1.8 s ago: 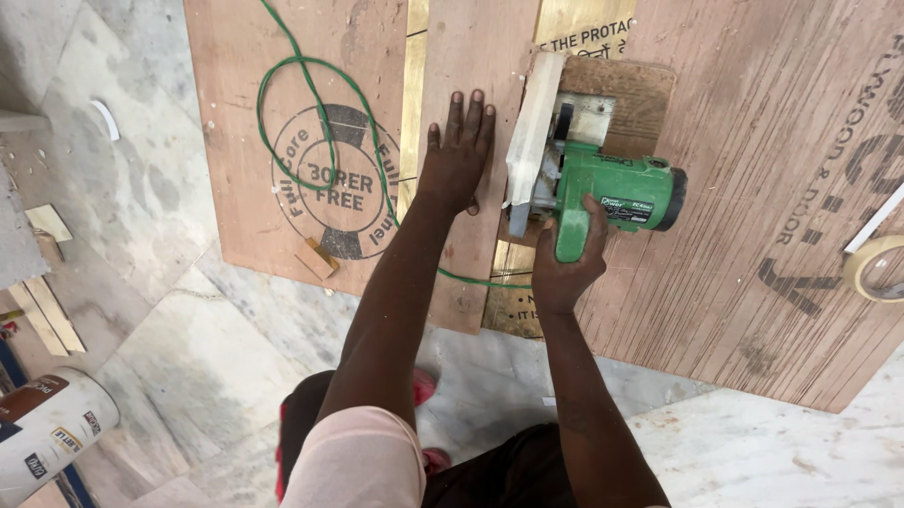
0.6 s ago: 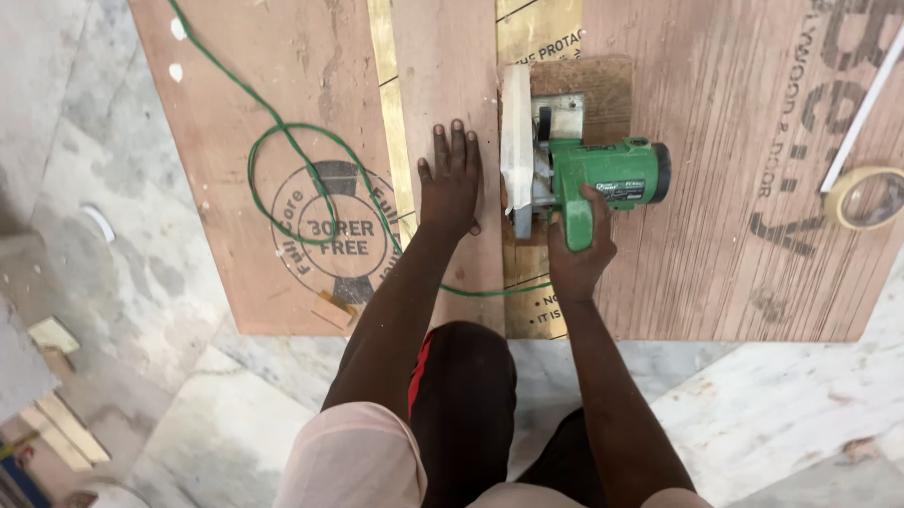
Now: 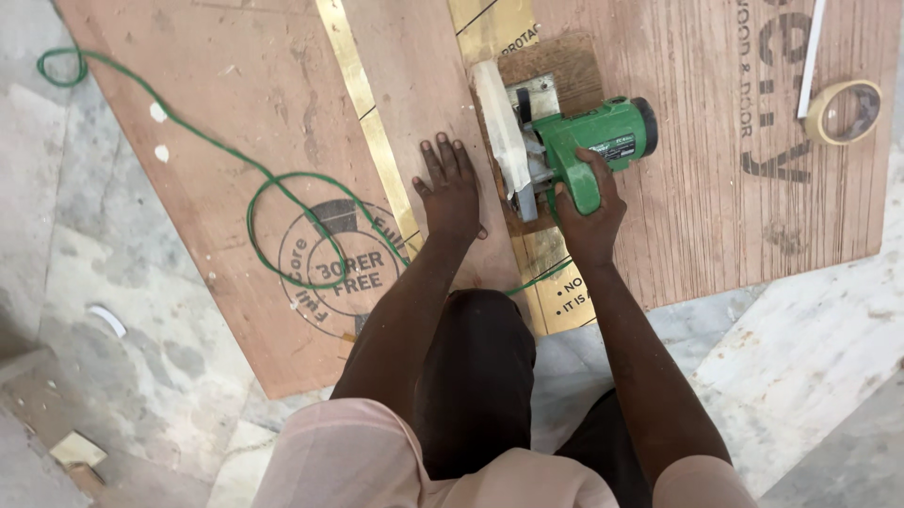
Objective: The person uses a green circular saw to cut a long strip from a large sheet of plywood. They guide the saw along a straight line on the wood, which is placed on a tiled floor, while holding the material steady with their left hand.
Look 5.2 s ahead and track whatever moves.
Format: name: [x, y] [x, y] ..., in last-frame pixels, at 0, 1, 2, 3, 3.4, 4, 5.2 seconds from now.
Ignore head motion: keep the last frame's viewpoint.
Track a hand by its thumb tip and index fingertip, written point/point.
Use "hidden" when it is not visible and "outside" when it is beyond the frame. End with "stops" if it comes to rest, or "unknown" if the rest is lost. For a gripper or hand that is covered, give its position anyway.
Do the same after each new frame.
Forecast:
green circular saw: [562, 141] [556, 127] [558, 116] [557, 103] [559, 100] [558, 100] [555, 74]
green power cord: [274, 178] [274, 178] [274, 178] [274, 178] [274, 178] [270, 177] [208, 125]
left hand: [484, 233]/[456, 140] [485, 232]/[455, 138] [483, 231]/[454, 137] [482, 231]/[455, 134] [481, 232]/[455, 135] [514, 245]/[488, 195] [380, 81]/outside
right hand: [562, 189]/[581, 150] [561, 176]/[579, 137] [557, 164]/[576, 123] [553, 148]/[572, 106] [553, 144]/[573, 103] [551, 139]/[573, 97] [550, 126]/[567, 81]

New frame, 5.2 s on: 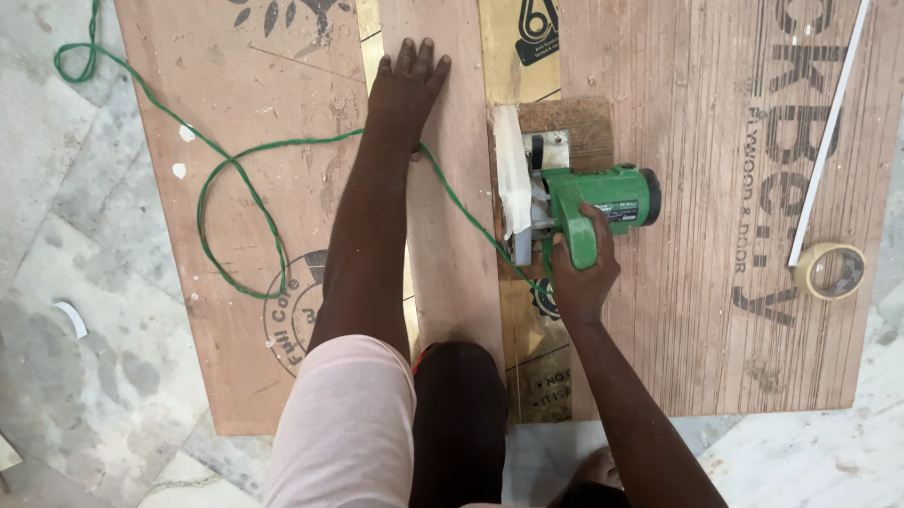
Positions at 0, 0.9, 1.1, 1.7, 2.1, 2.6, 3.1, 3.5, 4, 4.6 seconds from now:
green circular saw: [573, 195] [571, 175] [572, 171] [570, 162] [568, 157] [568, 146] [566, 139] [565, 131] [564, 121] [562, 113]
left hand: [406, 153]/[446, 55] [451, 118]/[451, 4] [450, 119]/[451, 3] [453, 120]/[453, 1] [450, 117]/[453, 3] [450, 113]/[450, 21] [450, 109]/[447, 21] [450, 107]/[448, 13] [450, 108]/[450, 5] [450, 107]/[451, 5]
right hand: [560, 238]/[584, 205] [560, 226]/[583, 190] [561, 223]/[582, 186] [560, 211]/[581, 174] [558, 203]/[580, 165] [558, 194]/[581, 155] [558, 185]/[581, 146] [557, 176]/[580, 137] [555, 164]/[579, 127] [555, 154]/[578, 116]

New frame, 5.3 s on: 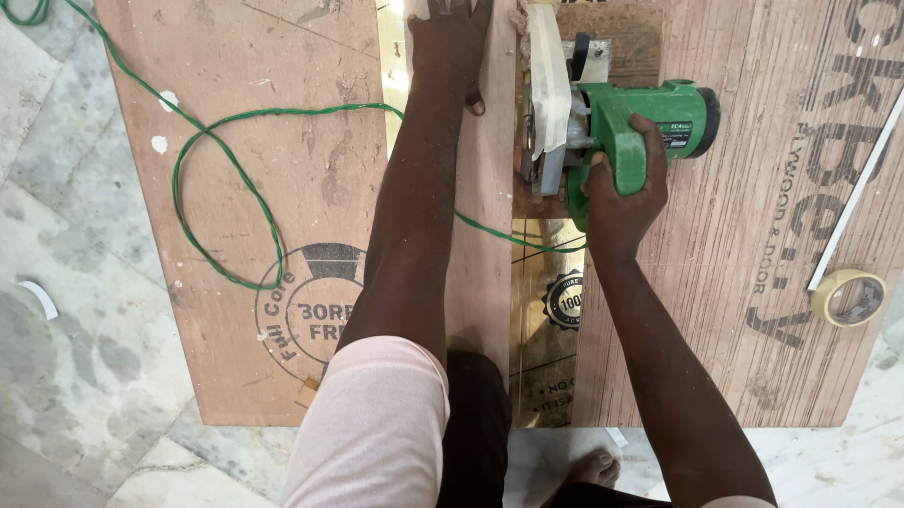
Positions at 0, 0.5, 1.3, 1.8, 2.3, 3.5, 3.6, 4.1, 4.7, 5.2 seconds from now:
green circular saw: [610, 116] [614, 107] [616, 94] [616, 87] [616, 75] [620, 54] [619, 50] [622, 35] [626, 20] [626, 6]
left hand: [472, 105]/outside [473, 99]/outside [469, 75]/outside [469, 101]/outside [470, 104]/outside [496, 35]/outside [502, 4]/outside outside stops
right hand: [598, 160]/[632, 120] [601, 150]/[633, 109] [603, 137]/[636, 92] [601, 128]/[636, 84] [603, 118]/[637, 73] [606, 96]/[642, 47] [606, 94]/[642, 44] [605, 84]/[640, 35] [608, 71]/[646, 17] [607, 60]/[645, 5]

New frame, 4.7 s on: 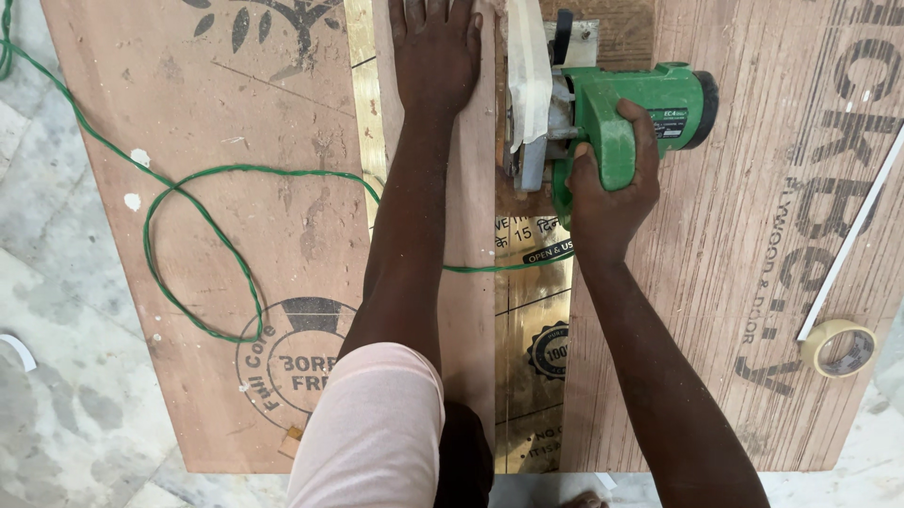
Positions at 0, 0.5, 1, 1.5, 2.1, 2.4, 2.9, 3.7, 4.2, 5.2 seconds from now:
green circular saw: [602, 104] [601, 90] [605, 81] [603, 70] [607, 58] [605, 40] [610, 9] outside outside outside
left hand: [475, 17]/outside [474, 17]/outside [475, 17]/outside [474, 17]/outside outside outside outside outside outside outside
right hand: [584, 152]/[622, 104] [584, 140]/[621, 91] [585, 127]/[624, 78] [585, 116]/[624, 65] [588, 107]/[626, 54] [588, 102]/[628, 46] [590, 88]/[630, 29] [585, 65]/[632, 12] [580, 64]/[624, 12] [587, 38]/outside

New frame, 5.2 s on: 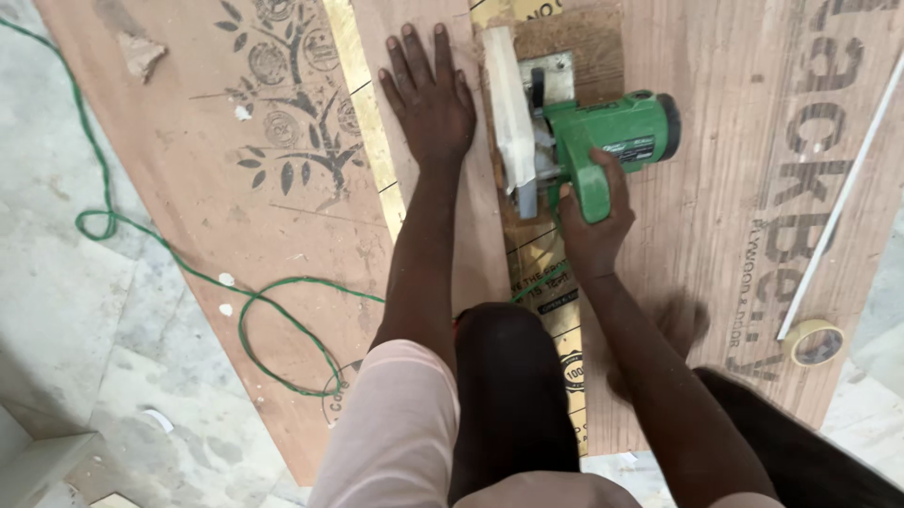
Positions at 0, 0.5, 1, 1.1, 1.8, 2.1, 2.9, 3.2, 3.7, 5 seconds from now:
green circular saw: [576, 135] [585, 136] [592, 131] [593, 130] [594, 110] [592, 102] [585, 79] [584, 70] [582, 53] [579, 26]
green power cord: [257, 294] [257, 294] [242, 291] stops
left hand: [456, 72]/[436, 26] [471, 110]/[437, 81] [460, 291]/[461, 277] [436, 269]/[438, 256] [412, 169]/[434, 116] [416, 182]/[434, 119] [449, 79]/outside [446, 71]/outside [445, 58]/outside [445, 70]/outside
right hand: [567, 189]/[594, 150] [568, 182]/[598, 144] [567, 174]/[601, 134] [567, 173]/[601, 133] [569, 159]/[603, 113] [568, 154]/[600, 107] [564, 137]/[594, 88] [563, 132]/[595, 81] [563, 119]/[594, 67] [560, 90]/[592, 33]

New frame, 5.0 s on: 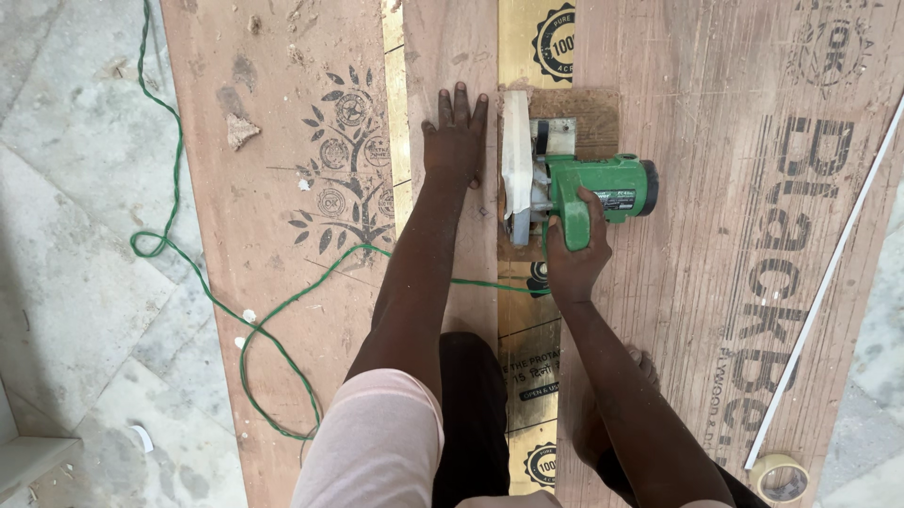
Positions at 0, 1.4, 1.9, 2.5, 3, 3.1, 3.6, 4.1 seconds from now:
green circular saw: [573, 181] [574, 160] [574, 151] [574, 142] [574, 132] [574, 130] [574, 122] [572, 113]
right hand: [555, 221]/[582, 188] [556, 196]/[581, 163] [556, 187]/[581, 153] [556, 177]/[582, 142] [556, 167]/[581, 131] [556, 166]/[581, 129] [556, 157]/[581, 120] [557, 148]/[582, 110]

